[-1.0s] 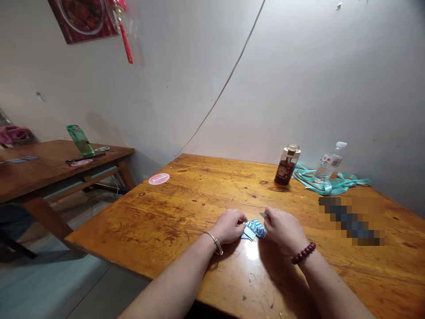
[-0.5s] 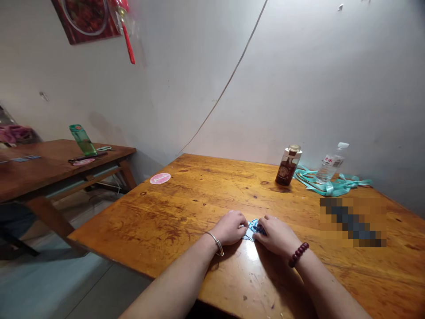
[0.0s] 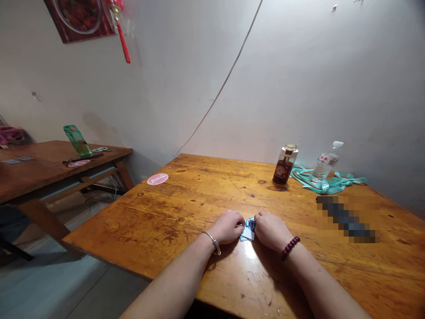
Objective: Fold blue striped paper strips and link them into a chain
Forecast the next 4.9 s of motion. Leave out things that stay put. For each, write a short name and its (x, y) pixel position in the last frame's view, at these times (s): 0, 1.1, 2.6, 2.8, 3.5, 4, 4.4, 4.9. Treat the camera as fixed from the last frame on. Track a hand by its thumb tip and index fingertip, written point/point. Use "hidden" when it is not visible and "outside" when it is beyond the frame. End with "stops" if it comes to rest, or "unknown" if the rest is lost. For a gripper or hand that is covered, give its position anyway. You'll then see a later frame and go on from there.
left hand: (243, 228)/(245, 230) (248, 237)/(248, 232) (235, 223)/(239, 226) (235, 223)/(240, 226) (234, 221)/(239, 224) (234, 222)/(239, 225) (235, 222)/(239, 225) (234, 218)/(239, 219)
right hand: (258, 223)/(258, 227) (260, 220)/(262, 223) (248, 230)/(250, 235) (249, 228)/(250, 234) (248, 228)/(250, 234) (247, 228)/(248, 234) (247, 227)/(250, 234) (252, 219)/(252, 225)

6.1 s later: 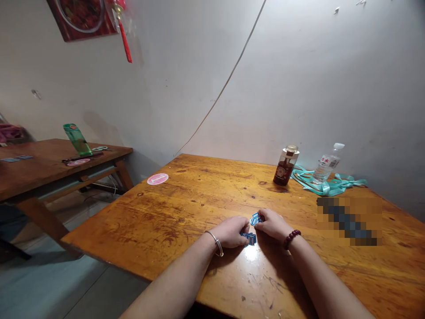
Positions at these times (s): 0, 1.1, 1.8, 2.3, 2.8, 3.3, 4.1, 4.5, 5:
pile of blue striped paper strips: (250, 238) (246, 235) (248, 239) (249, 240) (250, 243) (249, 242) (244, 245) stops
small bunch of blue striped paper strips: (256, 219) (256, 222) (256, 228) (255, 227) (258, 227) (257, 227) (261, 233) (260, 233) (256, 229)
left hand: (248, 242)/(247, 235) (243, 238)/(248, 234) (250, 246)/(247, 242) (246, 243)/(242, 243) (245, 247)/(241, 243) (246, 250)/(244, 238) (251, 236)/(243, 235) (243, 217)/(240, 222) (243, 218)/(240, 223)
right hand: (259, 225)/(260, 222) (260, 228)/(258, 225) (260, 231)/(259, 228) (259, 229)/(259, 228) (260, 234)/(258, 224) (260, 233)/(260, 229) (265, 240)/(266, 237) (265, 241)/(265, 237) (256, 233)/(255, 226)

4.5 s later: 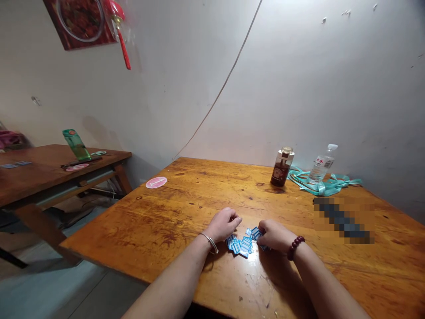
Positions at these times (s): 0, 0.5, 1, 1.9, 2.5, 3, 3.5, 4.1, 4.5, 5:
pile of blue striped paper strips: (240, 245) (240, 245) (240, 245) (240, 245) (240, 245) (240, 246) (240, 243) (244, 241) (244, 228) (240, 222)
small bunch of blue striped paper strips: (257, 234) (253, 230) (252, 228) (251, 224) (246, 223) hidden hidden hidden hidden hidden
left hand: (240, 219)/(237, 224) (240, 219)/(237, 224) (237, 216)/(236, 220) (244, 226)/(244, 225) (244, 227)/(248, 226) (238, 234)/(236, 233) unknown
right hand: (262, 241)/(262, 238) (254, 234)/(252, 227) (256, 230)/(255, 232) (251, 226)/(250, 223) (249, 226)/(249, 226) (255, 245)/(254, 245) (248, 245)/(240, 237) (252, 244)/(251, 241) (249, 231)/(249, 230) (261, 219)/(257, 212)

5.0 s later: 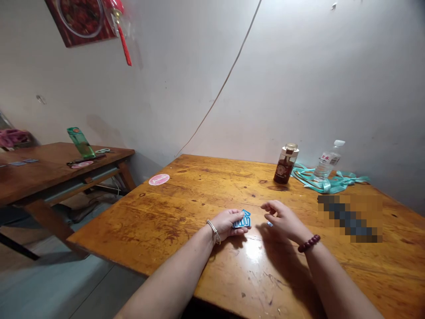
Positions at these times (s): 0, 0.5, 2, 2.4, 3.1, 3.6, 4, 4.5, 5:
pile of blue striped paper strips: (242, 220) (238, 215) (249, 225) (251, 235) (254, 223) (236, 235) (211, 222) (212, 224) (207, 224)
left hand: (246, 214)/(246, 217) (238, 206)/(240, 208) (245, 208)/(250, 218) (241, 208)/(245, 217) (248, 215)/(250, 222) (223, 223)/(223, 215) (207, 203)/(208, 204) (209, 214)/(208, 216) (208, 215)/(205, 218)
right hand: (265, 216)/(260, 210) (274, 223)/(274, 225) (247, 225)/(243, 222) (254, 232)/(255, 236) (252, 227)/(254, 230) (237, 236)/(235, 235) (216, 220)/(216, 207) unknown

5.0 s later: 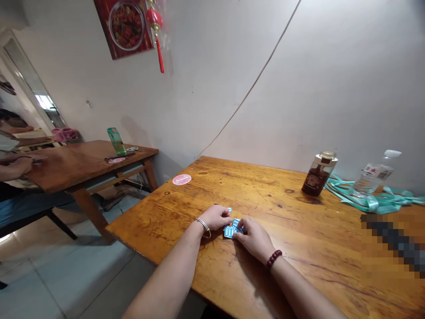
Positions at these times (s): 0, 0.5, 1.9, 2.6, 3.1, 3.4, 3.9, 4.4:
pile of blue striped paper strips: (233, 229) (234, 230) (243, 240) stops
folded blue striped paper strip: hidden hidden (228, 207) (229, 209) (240, 215) stops
left hand: (233, 220)/(229, 223) (231, 227)/(232, 226) (227, 203)/(227, 202) (231, 205)/(230, 204) (242, 214)/(243, 213) (239, 211)/(242, 212) (243, 216)/(242, 212) (241, 213)/(240, 210)
right hand: (238, 233)/(240, 229) (236, 235)/(237, 228) (237, 229)/(237, 229) (241, 222)/(238, 229) (243, 217)/(244, 222) (246, 217)/(249, 220) (244, 219)/(245, 221) (246, 216)/(245, 218)

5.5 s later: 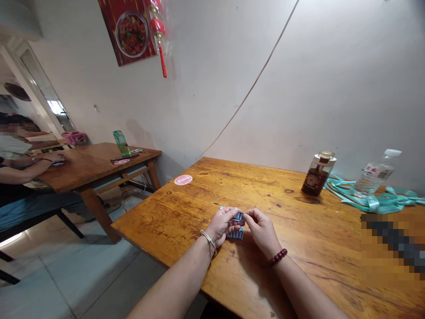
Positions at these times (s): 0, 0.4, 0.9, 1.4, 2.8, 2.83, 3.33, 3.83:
folded blue striped paper strip: (238, 217) (239, 216) (239, 217) (229, 204) (233, 209) (233, 210) (237, 215) (240, 217)
left hand: (239, 211)/(239, 212) (238, 211)/(238, 213) (239, 213)/(238, 213) (225, 202)/(224, 202) (231, 206)/(230, 207) (231, 206)/(230, 208) (242, 217)/(241, 216) (241, 216)/(242, 216)
right hand: (245, 214)/(245, 220) (242, 218)/(241, 214) (245, 214)/(243, 217) (236, 235)/(236, 230) (239, 223)/(238, 233) (239, 222)/(238, 232) (243, 217)/(242, 223) (246, 218)/(245, 222)

